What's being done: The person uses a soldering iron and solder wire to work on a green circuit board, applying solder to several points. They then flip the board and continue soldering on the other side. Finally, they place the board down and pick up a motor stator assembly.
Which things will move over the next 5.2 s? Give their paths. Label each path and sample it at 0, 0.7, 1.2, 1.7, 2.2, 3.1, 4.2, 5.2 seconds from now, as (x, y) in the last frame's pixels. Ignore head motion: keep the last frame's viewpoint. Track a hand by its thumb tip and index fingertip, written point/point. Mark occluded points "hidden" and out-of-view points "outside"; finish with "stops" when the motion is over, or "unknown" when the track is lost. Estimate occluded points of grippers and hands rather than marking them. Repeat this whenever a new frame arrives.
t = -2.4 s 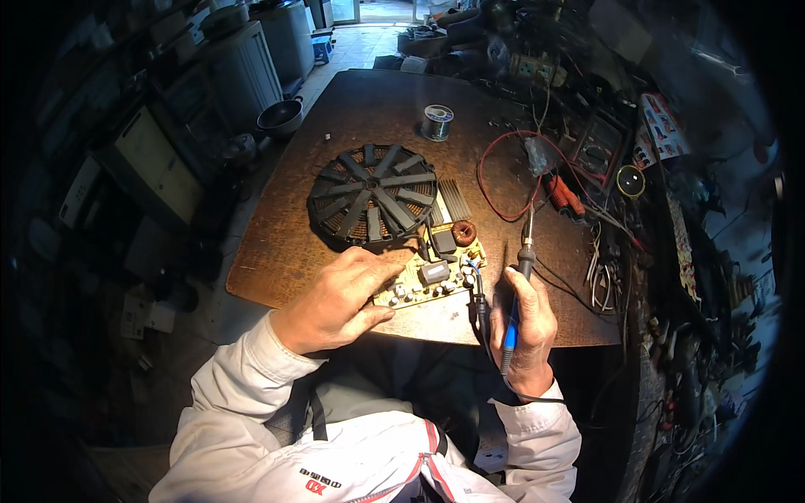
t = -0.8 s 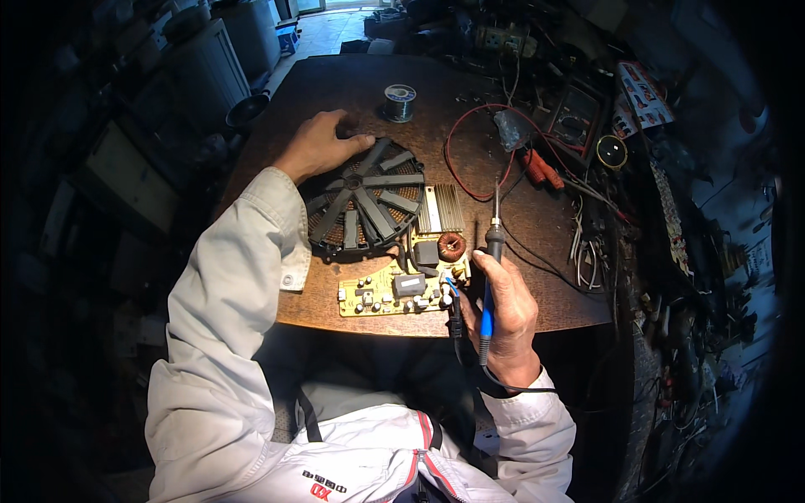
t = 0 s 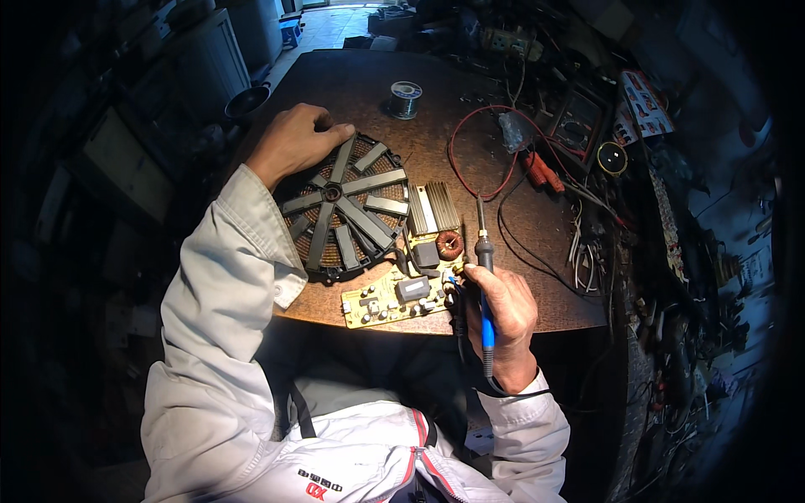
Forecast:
blue-handled soldering iron: (485, 277) (498, 282) (495, 283) (495, 278) (503, 277) (533, 284) (533, 285) (518, 273)
yellow circuit board with heatsink: (414, 273) (394, 254) (394, 254) (394, 254) (394, 254) (407, 253) (405, 250) (396, 249)
round black induction coil: (337, 204) (322, 191) stops
black power cord: (459, 319) (445, 305) (443, 304) (445, 307) (449, 300) stops
left hand: (350, 131)/(323, 133) (329, 125)/(305, 132) (323, 132)/(298, 138) (303, 100)/(294, 96) (362, 294)/(350, 236) (379, 329)/(354, 290) (365, 322)/(346, 286) (358, 295)/(349, 263)
right hand: (473, 292)/(472, 266) (450, 310)/(485, 272) (450, 312)/(483, 273) (459, 305)/(482, 271) (471, 297)/(491, 267) (506, 309)/(523, 278) (506, 303)/(521, 274) (493, 286)/(507, 261)

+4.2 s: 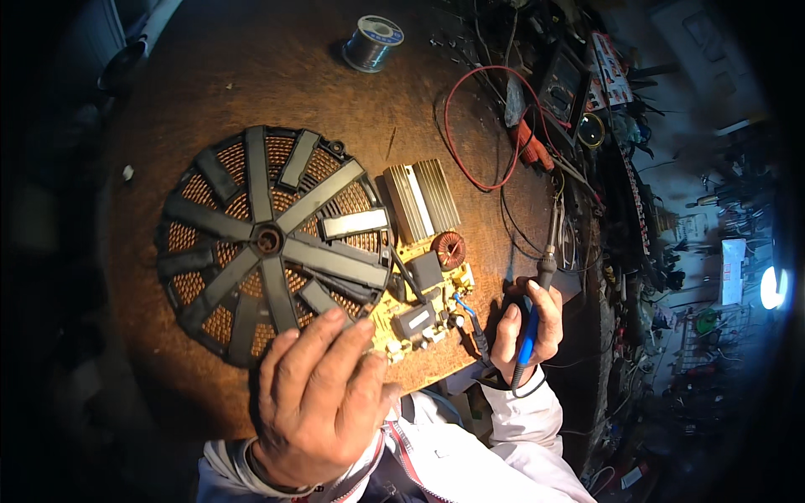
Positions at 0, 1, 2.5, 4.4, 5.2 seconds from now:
blue-handled soldering iron: (541, 289) (528, 281) (530, 280) (526, 285) (520, 280)
yellow circuit board with heatsink: (415, 289) (403, 289) (404, 288) (439, 284) (446, 269)
left hand: (398, 390)/(364, 363) (365, 351)/(351, 330) (356, 351)/(355, 323) (400, 336)/(373, 312) (393, 315)/(371, 302)
right hand: (510, 303)/(532, 281) (500, 292)/(524, 276) (504, 289)/(526, 273) (502, 292)/(523, 278) (494, 288)/(515, 275)

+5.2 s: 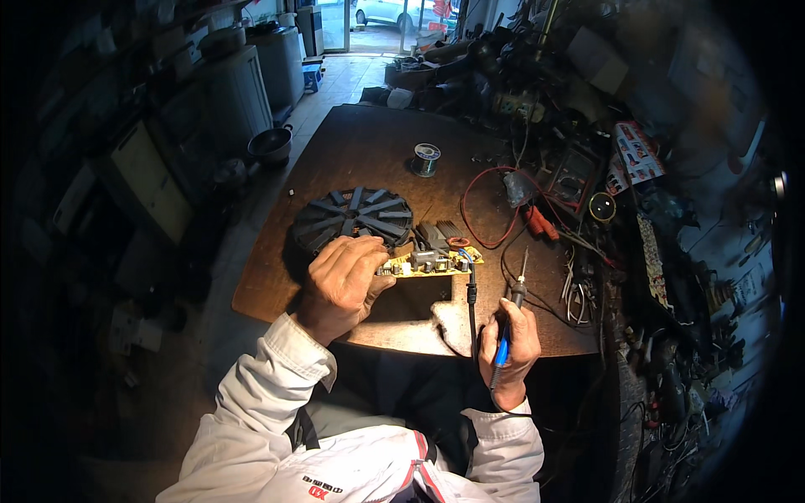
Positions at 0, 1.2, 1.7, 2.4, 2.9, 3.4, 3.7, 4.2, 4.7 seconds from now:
blue-handled soldering iron: (513, 309) (504, 335) (536, 299) (539, 297) stops
yellow circuit board with heatsink: (429, 255) (427, 255) (422, 257) (423, 261) (423, 263) (422, 264) (423, 267) stops
black power cord: (472, 302) (476, 299) (501, 274) (501, 274) (504, 272) (503, 272) (502, 275) (494, 278) (494, 278)
left hand: (394, 276)/(380, 252) (390, 277)/(377, 255) (391, 283)/(376, 261) (397, 298)/(380, 269) (398, 303)/(379, 263) (398, 307)/(380, 263) (395, 308)/(381, 268) (392, 318)/(386, 270) (390, 318)/(386, 278)
right hand: (494, 319)/(503, 299) (481, 337)/(495, 328) (514, 308)/(529, 292) (520, 306)/(532, 288) (521, 306)/(534, 289) stops

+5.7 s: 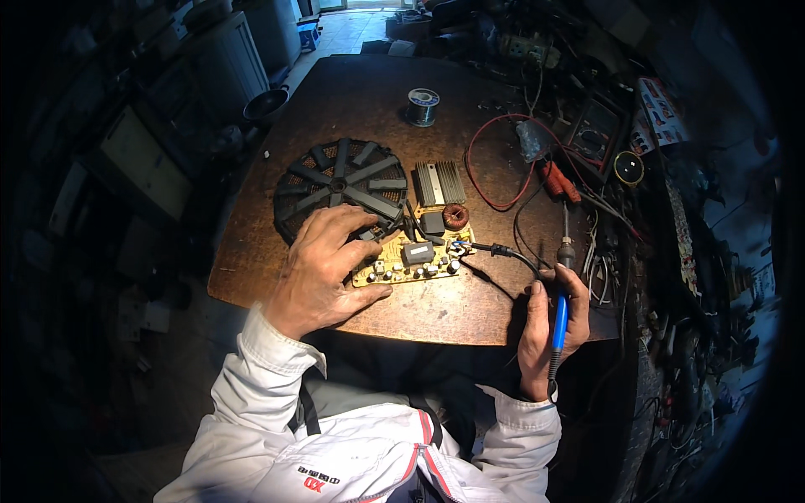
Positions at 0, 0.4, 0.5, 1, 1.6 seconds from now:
right hand: (537, 287)/(558, 265) (538, 287)/(557, 266) (539, 288)/(558, 268) (533, 295)/(553, 274) (530, 303)/(554, 278)

